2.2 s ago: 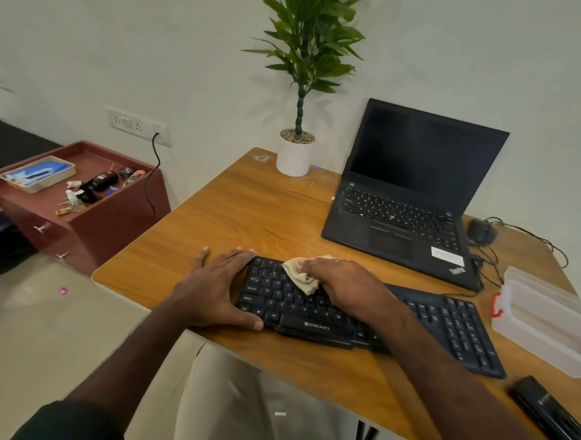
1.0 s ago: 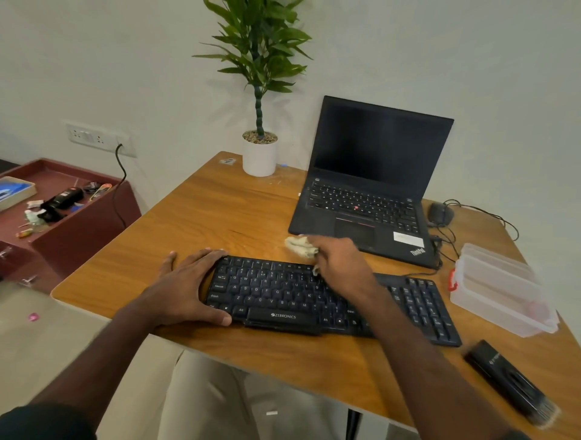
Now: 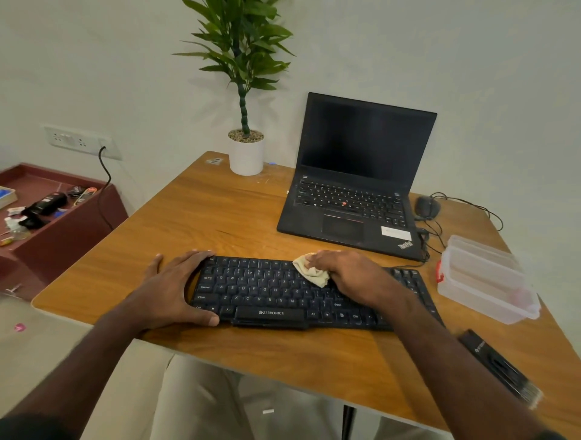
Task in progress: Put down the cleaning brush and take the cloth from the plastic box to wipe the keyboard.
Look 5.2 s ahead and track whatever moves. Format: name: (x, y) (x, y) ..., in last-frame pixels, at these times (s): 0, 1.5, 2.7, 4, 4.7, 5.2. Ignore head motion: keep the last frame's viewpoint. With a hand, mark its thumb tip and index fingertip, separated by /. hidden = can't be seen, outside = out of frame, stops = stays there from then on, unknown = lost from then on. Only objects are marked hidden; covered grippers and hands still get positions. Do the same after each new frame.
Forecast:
beige cleaning cloth: (311, 269) (369, 252) (389, 277) (405, 271) (399, 281) (383, 279)
left hand: (217, 319)/(212, 248) (349, 336)/(330, 256) (344, 335)/(329, 257) (336, 337)/(323, 258) stops
right hand: (331, 267)/(307, 262) (386, 260)/(371, 235) (406, 281)/(384, 265) (423, 277)/(413, 262) (421, 281)/(404, 265) (400, 283)/(389, 263)

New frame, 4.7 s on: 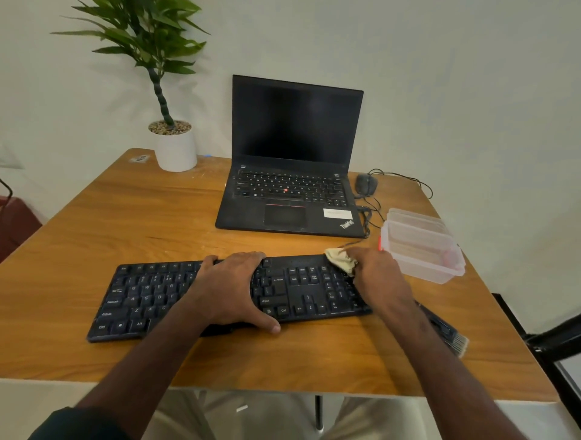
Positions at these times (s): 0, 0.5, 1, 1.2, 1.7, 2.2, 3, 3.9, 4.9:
beige cleaning cloth: (341, 260) (326, 261) (308, 226) (259, 253) (121, 288) (118, 255) (136, 273) (182, 281) (270, 269)
left hand: (283, 328)/(265, 251) (283, 328)/(265, 250) (226, 329)/(206, 248) (120, 357)/(120, 269) (124, 350)/(124, 267) (126, 348)/(123, 264) stops
right hand: (361, 258)/(344, 245) (342, 263)/(330, 245) (324, 224)/(318, 208) (258, 241)/(254, 235) (138, 289)/(110, 277) (141, 252)/(119, 241) (160, 265)/(129, 258) (207, 279)/(172, 278) (284, 268)/(264, 266)

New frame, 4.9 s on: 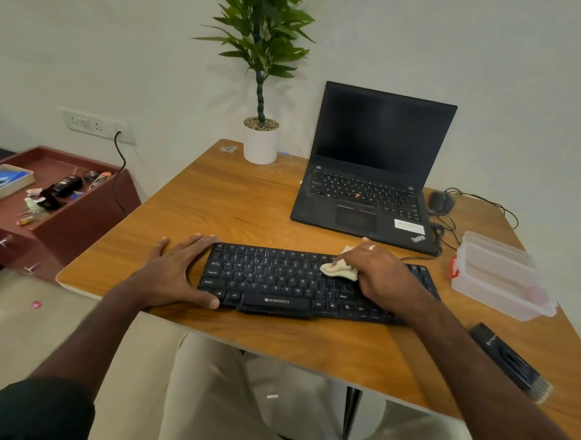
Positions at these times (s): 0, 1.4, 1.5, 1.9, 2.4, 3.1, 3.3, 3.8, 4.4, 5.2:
beige cleaning cloth: (340, 266) (351, 245) (333, 264) (403, 242) (359, 270) (408, 275) (384, 273) (420, 270) (384, 244) (206, 267)
left hand: (217, 304)/(217, 235) (216, 303)/(218, 237) (217, 302)/(219, 236) (316, 314)/(299, 238) (356, 322)/(342, 250) (350, 322)/(337, 248) (350, 322)/(337, 247) (350, 322)/(337, 247) (336, 316)/(322, 239) (212, 306)/(211, 235)
right hand: (355, 267)/(336, 262) (368, 252)/(360, 231) (348, 262)/(339, 243) (415, 234)/(417, 223) (362, 273)/(350, 255) (420, 281)/(410, 271) (393, 276)/(381, 258) (434, 274)/(422, 257) (384, 244)/(381, 232) (207, 274)/(192, 263)

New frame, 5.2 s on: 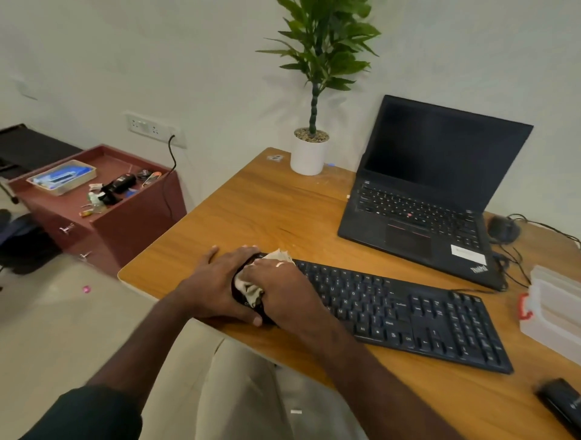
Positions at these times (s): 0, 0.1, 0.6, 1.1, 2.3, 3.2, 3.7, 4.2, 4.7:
beige cleaning cloth: (257, 279) (256, 282) (267, 275) (299, 247) (277, 266) (320, 284) (371, 248) (391, 310) (366, 294)
right hand: (258, 288)/(242, 274) (272, 288)/(246, 276) (290, 282)/(261, 270) (314, 256)/(294, 245) (295, 270)/(268, 252) (332, 296)/(307, 279) (383, 255)/(372, 238) (403, 324)/(381, 318) (385, 321)/(351, 301)

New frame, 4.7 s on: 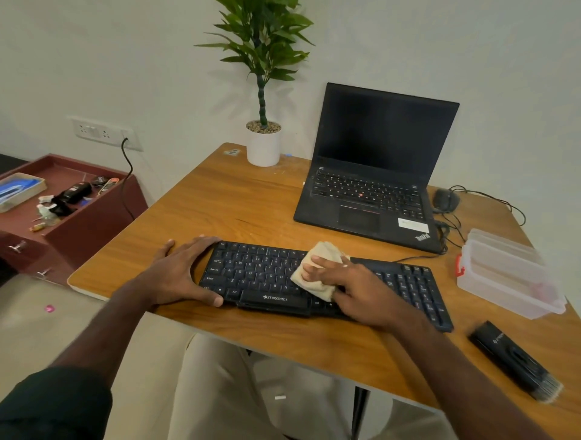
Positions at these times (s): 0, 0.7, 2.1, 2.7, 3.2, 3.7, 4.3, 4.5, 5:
beige cleaning cloth: (318, 269) (388, 238) (397, 254) (403, 267) (407, 288) (397, 285) (389, 280) (458, 245) (418, 298)
left hand: (221, 302)/(222, 238) (341, 321)/(324, 242) (358, 321)/(341, 250) (358, 321)/(342, 250) (359, 321)/(341, 251) (358, 322)/(341, 250) (357, 322)/(341, 252) (352, 322)/(337, 251) (352, 323)/(338, 252)
right hand: (337, 292)/(304, 278) (404, 242)/(390, 218) (414, 258)/(390, 242) (420, 266)/(394, 260) (416, 287)/(392, 286) (407, 289)/(396, 267) (400, 275)/(392, 262) (469, 244)/(467, 226) (426, 312)/(407, 298)

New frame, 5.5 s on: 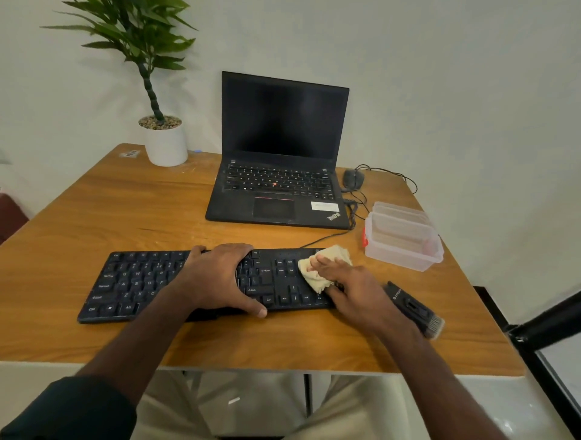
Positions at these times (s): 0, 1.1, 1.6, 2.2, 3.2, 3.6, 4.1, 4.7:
beige cleaning cloth: (322, 267) (302, 256) (185, 272) (119, 299) (159, 309) (179, 262) (190, 304) (207, 282)
left hand: (268, 312)/(253, 244) (267, 304)/(244, 228) (121, 346)/(125, 250) (113, 341)/(126, 253) (119, 337)/(126, 251) (113, 340)/(125, 256) (109, 345)/(126, 257) (111, 344)/(131, 257)
right hand: (325, 284)/(309, 261) (308, 248)/(299, 253) (186, 258)/(179, 242) (116, 320)/(94, 314) (170, 346)/(140, 330) (184, 264)/(180, 260) (197, 340)/(167, 320) (223, 299)/(200, 280)

